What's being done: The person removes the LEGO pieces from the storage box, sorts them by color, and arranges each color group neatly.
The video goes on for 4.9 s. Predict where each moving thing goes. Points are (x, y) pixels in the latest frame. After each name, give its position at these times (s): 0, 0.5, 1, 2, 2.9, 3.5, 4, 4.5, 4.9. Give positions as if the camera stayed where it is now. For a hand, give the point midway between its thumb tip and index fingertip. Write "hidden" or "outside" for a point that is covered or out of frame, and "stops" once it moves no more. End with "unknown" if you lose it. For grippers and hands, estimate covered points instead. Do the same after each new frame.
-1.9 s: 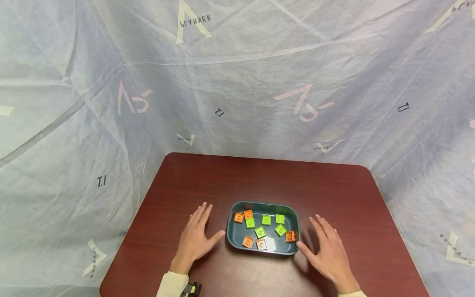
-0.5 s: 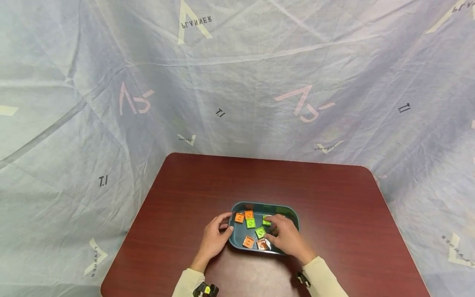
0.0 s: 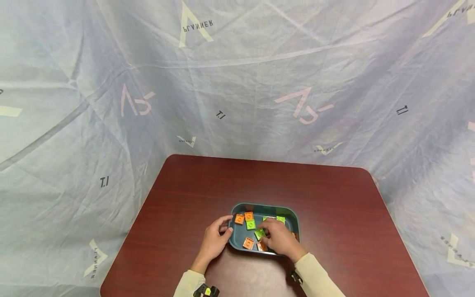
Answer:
green square LEGO brick: (260, 234) (260, 234) (260, 235) (262, 225) (280, 217) (298, 205) (304, 203) (306, 209) (306, 208)
right hand: (259, 234) (258, 235) (259, 236) (262, 226) (279, 220) (296, 206) (304, 204) (305, 209) (304, 209)

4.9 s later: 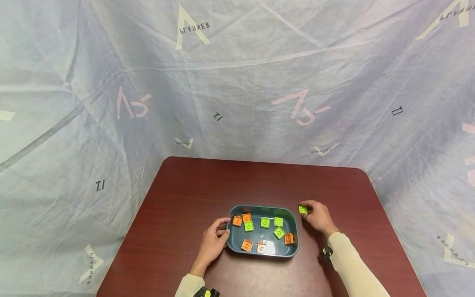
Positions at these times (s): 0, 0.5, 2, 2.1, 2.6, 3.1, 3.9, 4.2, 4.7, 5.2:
orange square LEGO brick: (262, 247) (262, 247) (262, 247) (262, 247) (262, 247) (261, 249) (262, 249) (263, 247) (265, 241) (269, 228)
right hand: (302, 211) (300, 204) (262, 235) (261, 237) (257, 246) (257, 249) (263, 252) (263, 248) (265, 239) (267, 227)

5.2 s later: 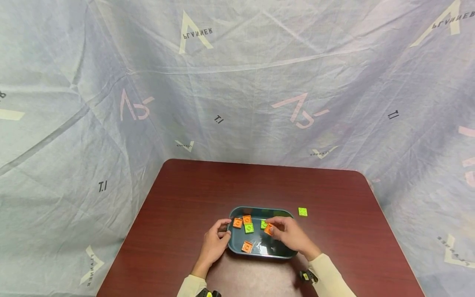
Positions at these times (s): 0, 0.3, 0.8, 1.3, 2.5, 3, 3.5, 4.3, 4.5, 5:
orange square LEGO brick: (269, 229) (274, 224) (281, 221) (287, 217) (303, 219) (304, 222) stops
right hand: (267, 228) (270, 225) (279, 224) (286, 219) (304, 220) (305, 223) (305, 224) (301, 221) (298, 220) (284, 221)

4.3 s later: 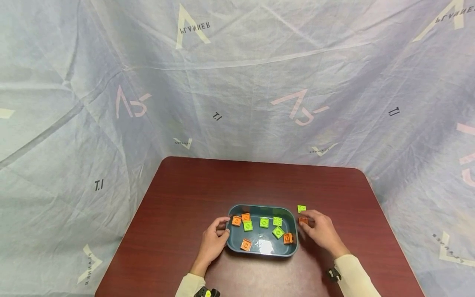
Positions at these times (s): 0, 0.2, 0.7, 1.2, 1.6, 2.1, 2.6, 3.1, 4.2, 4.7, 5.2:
orange square LEGO brick: (246, 245) (246, 245) (246, 245) (246, 245) (246, 245) (246, 245) (245, 245) (246, 245) (252, 239) (256, 234) (260, 233)
right hand: (300, 219) (298, 218) (283, 220) (265, 227) (257, 231) (248, 238) (243, 243) (244, 243) (249, 241) (254, 238) (259, 236)

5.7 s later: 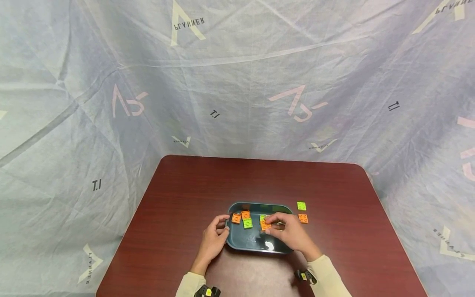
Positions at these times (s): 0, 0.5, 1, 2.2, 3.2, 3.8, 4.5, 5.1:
orange square LEGO brick: (266, 225) (279, 217) (295, 209) (315, 213) (315, 220) stops
right hand: (266, 229) (279, 218) (295, 210) (315, 214) (315, 220) (313, 216) (297, 210) (276, 214)

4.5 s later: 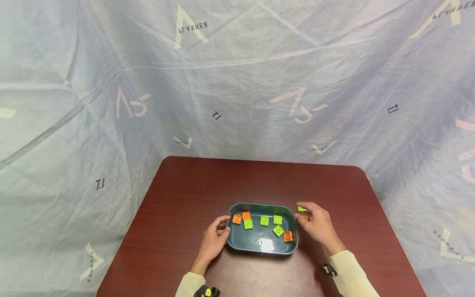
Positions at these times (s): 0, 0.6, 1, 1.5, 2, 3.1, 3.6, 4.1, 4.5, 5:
green square LEGO brick: (265, 220) (265, 220) (265, 220) (264, 220) (263, 222) (265, 220) (268, 220) (269, 219) (275, 220) (286, 214)
right hand: (297, 210) (277, 214) (266, 216) (261, 222) (261, 224) (261, 221) (265, 220) (268, 220) (274, 221) (287, 215)

